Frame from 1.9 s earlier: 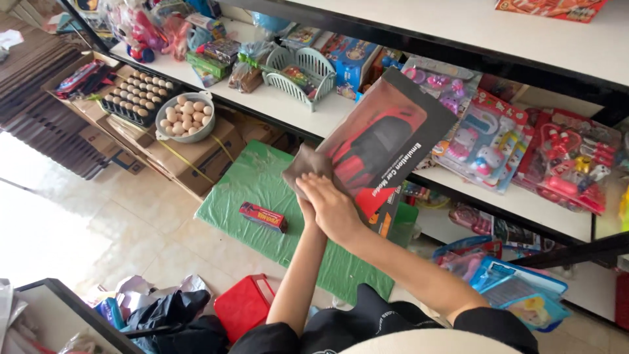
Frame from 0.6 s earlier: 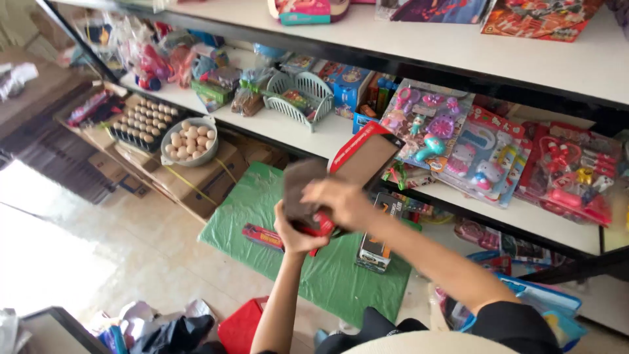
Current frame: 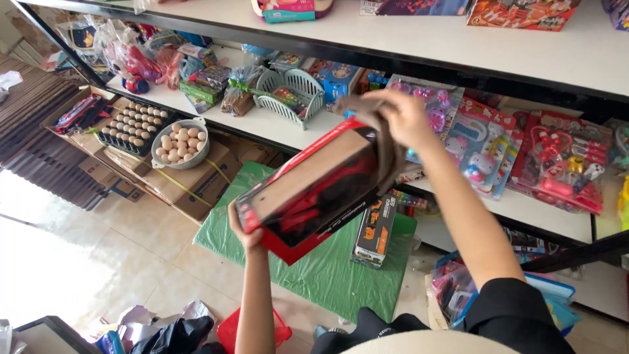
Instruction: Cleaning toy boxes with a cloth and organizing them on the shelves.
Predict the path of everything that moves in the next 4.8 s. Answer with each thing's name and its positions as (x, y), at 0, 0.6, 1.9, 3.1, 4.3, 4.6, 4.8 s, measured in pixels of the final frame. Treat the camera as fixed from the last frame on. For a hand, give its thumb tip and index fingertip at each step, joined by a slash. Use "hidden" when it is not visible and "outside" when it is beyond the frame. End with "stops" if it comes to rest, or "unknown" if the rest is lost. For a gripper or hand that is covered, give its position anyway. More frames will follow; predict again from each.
red and black toy car box: (313, 191) (309, 166) (274, 152) (301, 184) (296, 200) (297, 190) (321, 182)
brown cleaning cloth: (381, 138) (375, 99) (304, 192) (367, 106) (382, 174) (377, 108) (292, 182)
left hand: (260, 228)/(243, 197) (252, 215)/(266, 191) (244, 220)/(269, 195) (245, 230)/(260, 200) (240, 236)/(244, 212) (292, 227)/(243, 205) (306, 233)/(260, 205)
right hand: (381, 105)/(365, 97) (385, 125)/(380, 103) (333, 203)/(313, 194) (380, 111)/(385, 96) (381, 160)/(362, 155) (397, 99)/(411, 81) (297, 183)/(288, 173)

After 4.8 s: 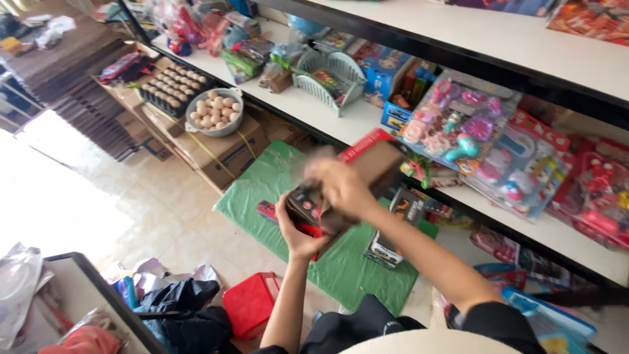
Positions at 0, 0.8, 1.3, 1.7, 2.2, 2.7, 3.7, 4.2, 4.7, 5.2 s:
red and black toy car box: (352, 182) (330, 215) (356, 197) (357, 195) (342, 207) (333, 218) (380, 193) (366, 197) (362, 204) (359, 205)
brown cleaning cloth: (322, 177) (362, 210) (403, 173) (426, 152) (354, 163) (354, 191) (462, 141) (414, 157) (413, 163) (372, 160)
left hand: (327, 230)/(287, 195) (340, 240)/(328, 180) (334, 237)/(306, 178) (348, 233)/(311, 181) (345, 233)/(314, 185) (352, 234)/(333, 178) (320, 232)/(302, 181) (340, 239)/(306, 189) (337, 242)/(307, 198) (332, 241)/(304, 194)
right hand: (327, 179)/(320, 168) (361, 235)/(347, 182) (388, 217)/(397, 163) (463, 137)/(445, 132) (367, 172)/(364, 162) (369, 244)/(347, 171) (480, 198)/(459, 151) (409, 149)/(410, 145) (402, 154)/(410, 154) (380, 157)/(386, 155)

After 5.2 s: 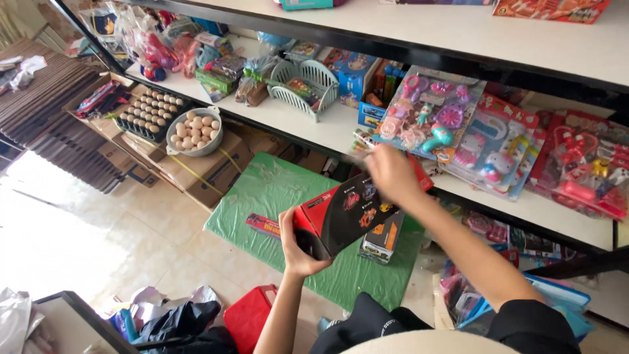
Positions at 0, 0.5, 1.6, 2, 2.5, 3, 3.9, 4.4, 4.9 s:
red and black toy car box: (354, 209) (361, 213) (359, 180) (371, 179) (352, 195) (346, 198) (298, 231) (265, 223) (281, 204)
brown cleaning cloth: (362, 162) (352, 204) (357, 217) (330, 176) (344, 157) (374, 144) (366, 204) (334, 234) (303, 221)
left hand: (332, 249)/(297, 206) (335, 251)/(305, 203) (305, 221)/(287, 206) (323, 231)/(288, 200) (313, 241)/(281, 206) (308, 241)/(278, 205) (262, 279)/(235, 246) (263, 260)/(217, 251) (288, 227)/(242, 221)
right hand: (369, 158)/(374, 156) (375, 241)/(343, 183) (357, 256)/(344, 233) (319, 165)/(319, 154) (348, 182)/(327, 165) (366, 161)/(356, 148) (350, 168)/(338, 159) (344, 222)/(339, 213) (316, 231)/(312, 210)

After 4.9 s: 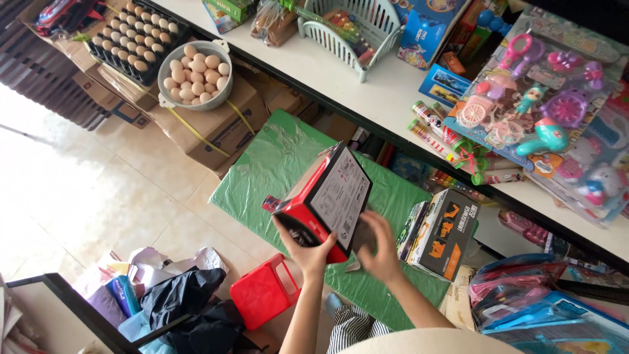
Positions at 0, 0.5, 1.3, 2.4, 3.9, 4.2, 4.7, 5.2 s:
red and black toy car box: (326, 202) (378, 193) outside outside hidden hidden hidden outside
brown cleaning cloth: (364, 236) (406, 283) stops
left hand: (335, 234)/(272, 219) (390, 216)/(320, 194) (483, 255)/(481, 206) outside unknown
right hand: (367, 241)/(367, 214) (362, 249)/(399, 222) outside outside unknown

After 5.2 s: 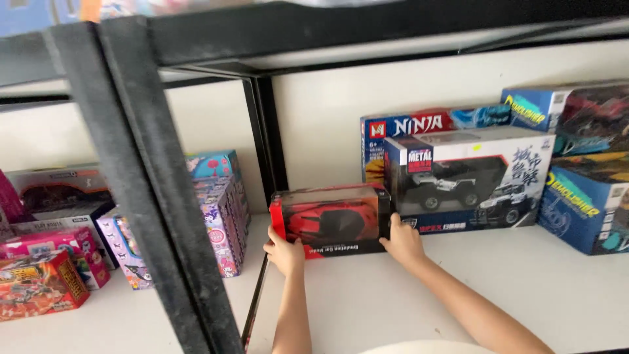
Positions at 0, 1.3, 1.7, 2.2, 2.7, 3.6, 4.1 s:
red and black toy car box: (330, 222) (328, 198) (319, 211) stops
left hand: (300, 239)/(268, 224) (329, 225)/(306, 203) (344, 232)/(324, 206) (345, 330)/(324, 278) outside outside unknown
right hand: (382, 238)/(396, 222) (365, 233)/(365, 202) (369, 243)/(377, 205) (368, 320)/(390, 269) outside outside outside

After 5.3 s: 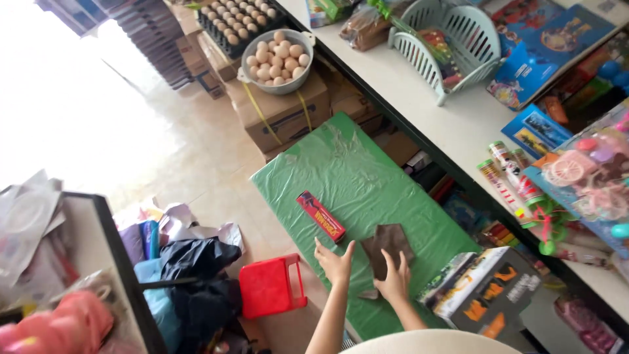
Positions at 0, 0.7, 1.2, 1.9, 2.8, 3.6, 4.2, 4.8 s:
brown cleaning cloth: (387, 250) (377, 268) (504, 260) outside outside outside outside outside
small red and blue toy box: (321, 216) (350, 225) (463, 238) outside outside outside outside outside
left hand: (354, 241)/(314, 234) (336, 242)/(327, 232) (427, 278)/(419, 249) outside/(596, 296) outside/(618, 335) (574, 338)/outside (618, 352)/(592, 299) (592, 319)/(594, 291)
right hand: (372, 276)/(384, 245) (394, 266)/(389, 257) (492, 282)/(511, 265) outside outside outside outside outside

